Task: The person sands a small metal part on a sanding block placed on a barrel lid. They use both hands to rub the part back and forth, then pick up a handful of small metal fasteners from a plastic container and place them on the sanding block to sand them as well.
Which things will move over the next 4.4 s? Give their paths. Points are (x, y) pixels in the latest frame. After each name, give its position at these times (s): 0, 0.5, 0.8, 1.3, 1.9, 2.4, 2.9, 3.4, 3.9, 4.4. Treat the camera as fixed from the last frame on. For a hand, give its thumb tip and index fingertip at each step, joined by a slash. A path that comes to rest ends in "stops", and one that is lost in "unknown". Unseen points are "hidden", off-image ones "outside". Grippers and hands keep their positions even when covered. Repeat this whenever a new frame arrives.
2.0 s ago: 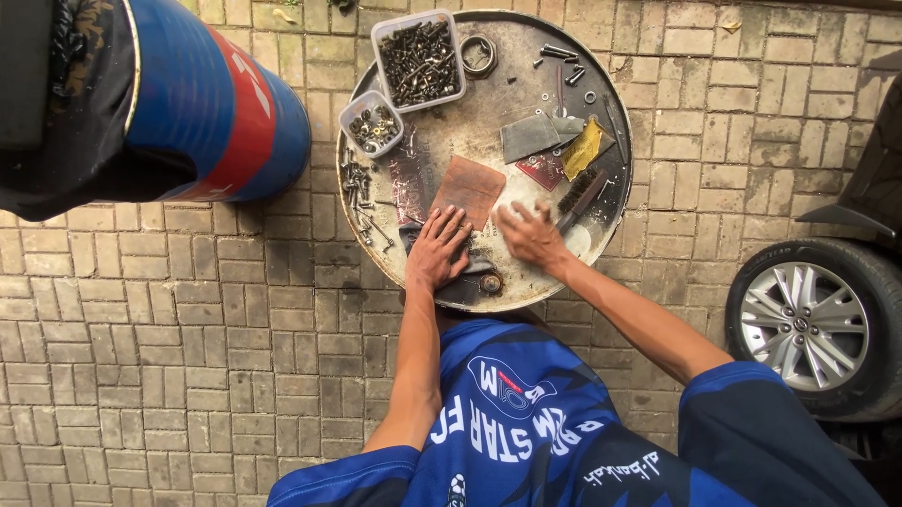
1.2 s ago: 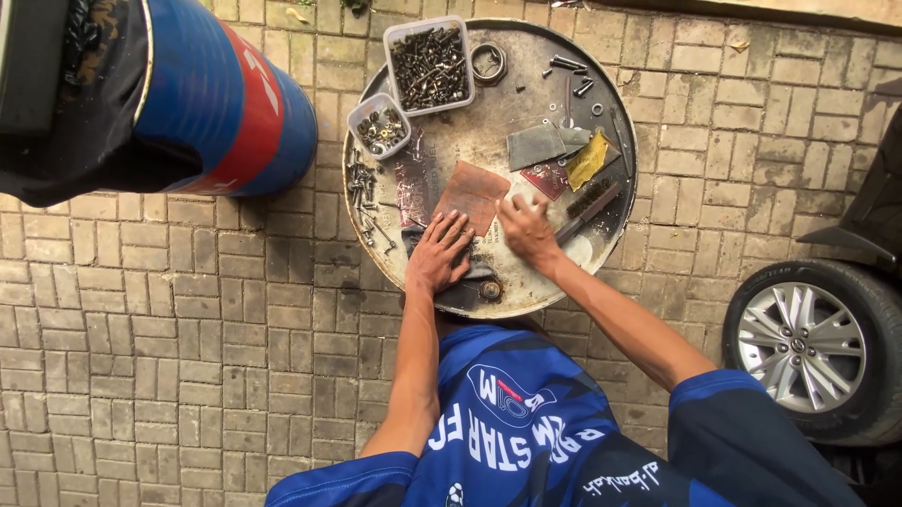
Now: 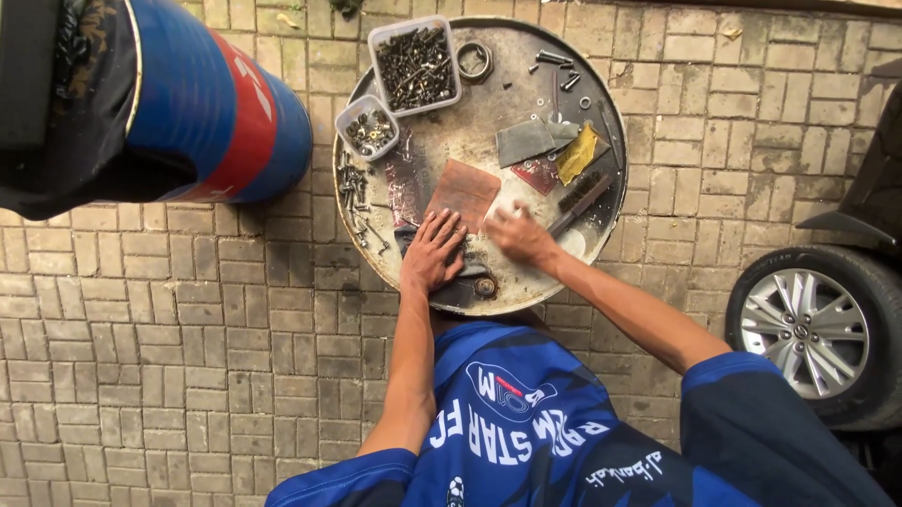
left hand: (463, 252)/(468, 229) (462, 253)/(468, 229) (463, 254)/(468, 230) (461, 253)/(466, 230) (461, 254)/(467, 231) (463, 249)/(466, 230) (469, 222)/(479, 187) (468, 224)/(480, 186) (467, 234)/(477, 182) (465, 233)/(476, 181)
right hand: (495, 234)/(485, 229) (493, 226)/(484, 217) (496, 218)/(487, 216) (494, 233)/(490, 233) (493, 219)/(499, 209) (484, 212)/(483, 204) (478, 210)/(483, 205) (468, 214)/(473, 211) stops

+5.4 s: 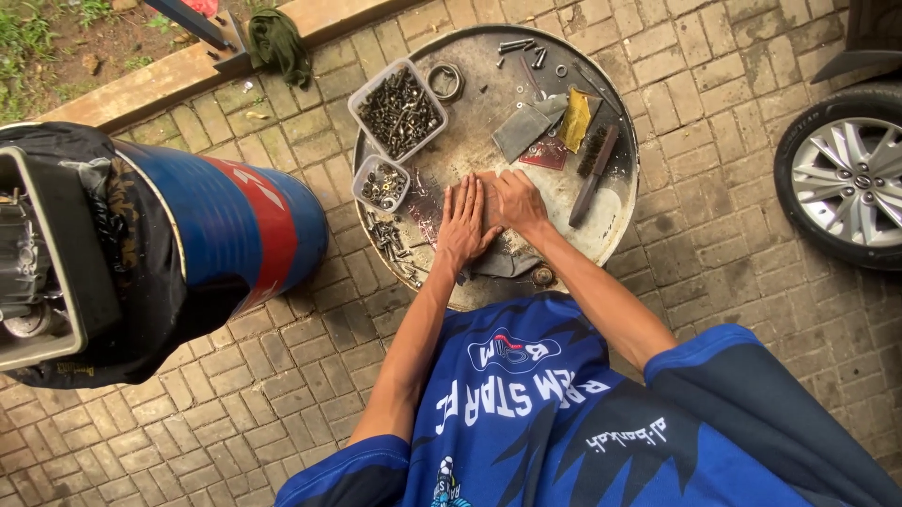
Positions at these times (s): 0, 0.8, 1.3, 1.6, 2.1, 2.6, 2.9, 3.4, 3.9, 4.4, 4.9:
reddish-brown sandpaper sheet: (486, 201) (483, 202) (478, 199) (478, 199) (476, 199) (475, 198) (471, 202) (471, 205) (466, 192) stops
small metal washer: hidden hidden hidden (480, 195) hidden hidden hidden hidden (497, 165) hidden hidden
left hand: (504, 229)/(482, 182) (506, 231)/(469, 179) (500, 231)/(466, 178) (504, 226)/(466, 176) (501, 228)/(466, 176) (498, 232)/(465, 176) (482, 222)/(465, 174) (381, 198)/(358, 193) (377, 203)/(355, 194) (373, 203)/(351, 194) (382, 207)/(355, 198)
right hand: (491, 185)/(492, 188) (488, 178)/(489, 182) (486, 197)/(488, 202) (491, 180)/(485, 181) (480, 200)/(484, 198) (477, 202)/(480, 200) (475, 202)/(476, 188) (476, 208)/(479, 197) (496, 168)/(502, 161) (377, 198)/(365, 187) (393, 191)/(389, 188)

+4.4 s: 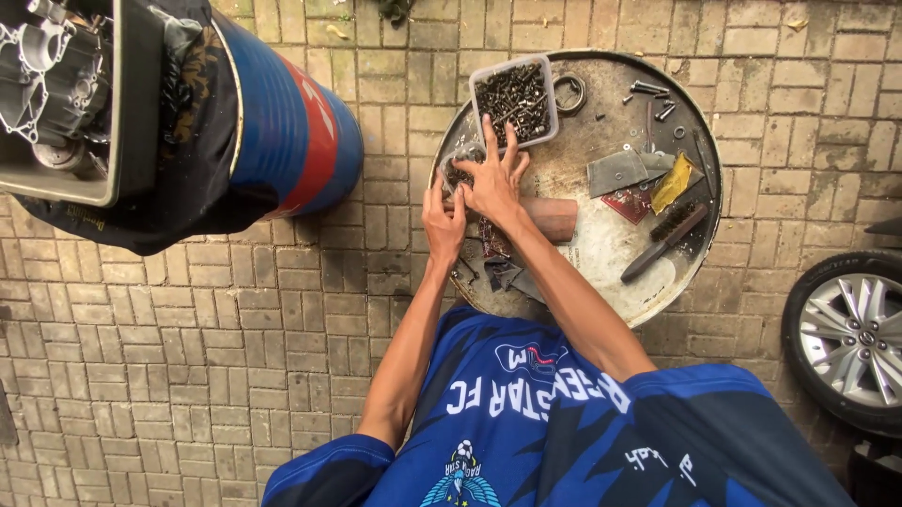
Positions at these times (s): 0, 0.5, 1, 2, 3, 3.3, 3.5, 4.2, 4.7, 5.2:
small metal washer: hidden hidden hidden hidden hidden hidden hidden (468, 166) (565, 214) (563, 222)
left hand: (458, 190)/(440, 171) (462, 195)/(438, 175) (468, 199)/(442, 174) (466, 201)/(443, 176) (465, 198)/(442, 176) (464, 196)/(441, 174) (466, 197)/(441, 173) (465, 196)/(440, 173) (467, 197)/(431, 171) (541, 238)/(548, 219)
right hand: (463, 185)/(456, 170) (478, 185)/(476, 180) (466, 177)/(468, 175) (476, 169)/(479, 171) (459, 171)/(461, 173) (458, 167)/(463, 172) (461, 173)/(465, 171) (470, 171)/(469, 159) (561, 217)/(569, 212) (559, 227)/(562, 219)

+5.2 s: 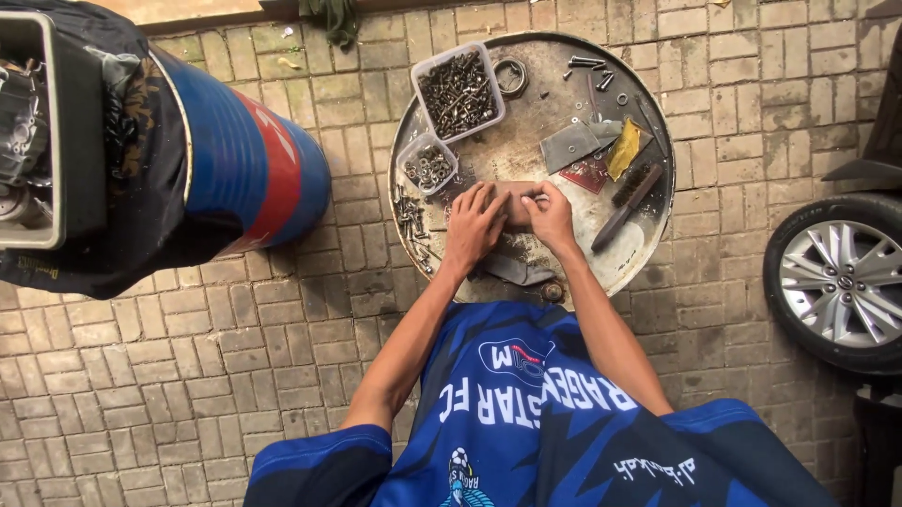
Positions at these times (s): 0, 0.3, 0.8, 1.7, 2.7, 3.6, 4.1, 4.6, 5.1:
reddish-brown sandpaper sheet: (513, 204) (513, 209) (524, 196) (515, 185) stops
left hand: (505, 216)/(508, 194) (515, 226)/(514, 206) (525, 220)/(515, 186) (522, 219)/(516, 185) stops
right hand: (521, 202)/(522, 194) (526, 203)/(526, 198) (533, 196)/(534, 188) (516, 174)/(513, 172) (516, 217)/(525, 189) (506, 222)/(521, 190) (485, 218)/(518, 178) (495, 221)/(522, 182) (501, 230)/(521, 195)

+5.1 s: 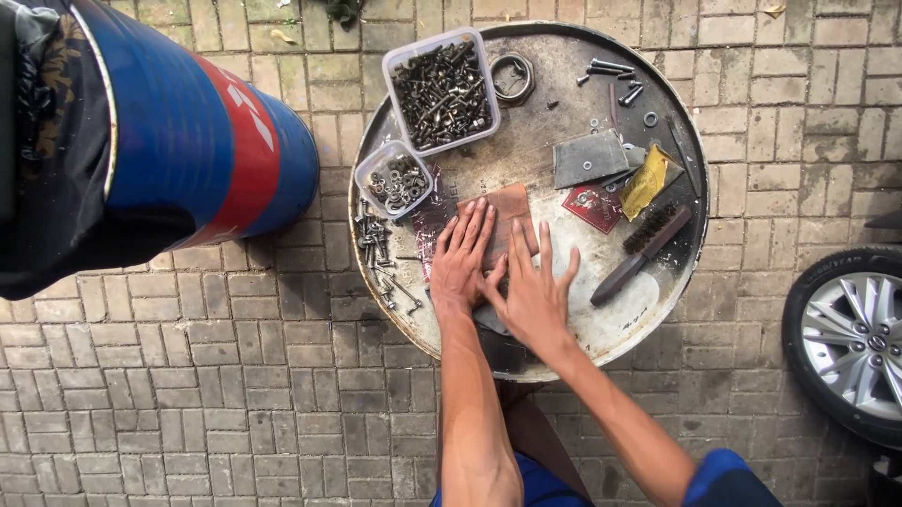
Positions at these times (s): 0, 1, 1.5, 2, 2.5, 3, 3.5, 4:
right hand: (477, 278)/(510, 233) (480, 291)/(516, 245) (472, 285)/(514, 238) (463, 265)/(504, 216) (468, 245)/(510, 201) (465, 244)/(506, 198) (476, 248)/(512, 200) (483, 276)/(509, 216)

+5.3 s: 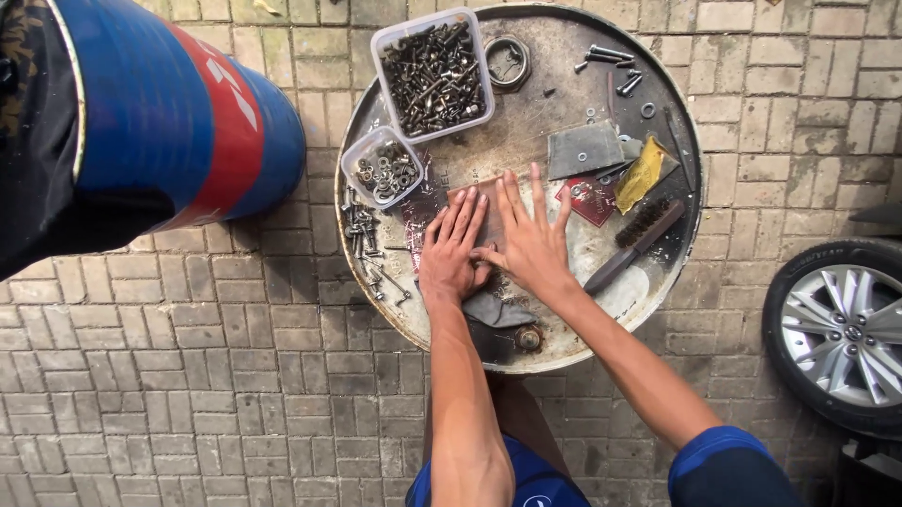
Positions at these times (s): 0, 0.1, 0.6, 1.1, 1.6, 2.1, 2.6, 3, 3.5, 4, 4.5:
right hand: (471, 244)/(500, 183) (484, 248)/(507, 197) (474, 277)/(516, 217) (481, 289)/(520, 225) (474, 278)/(514, 222) (475, 248)/(514, 197) (474, 251)/(514, 203) (476, 244)/(506, 198) (454, 266)/(497, 206) (453, 256)/(495, 201) (451, 230)/(496, 176)

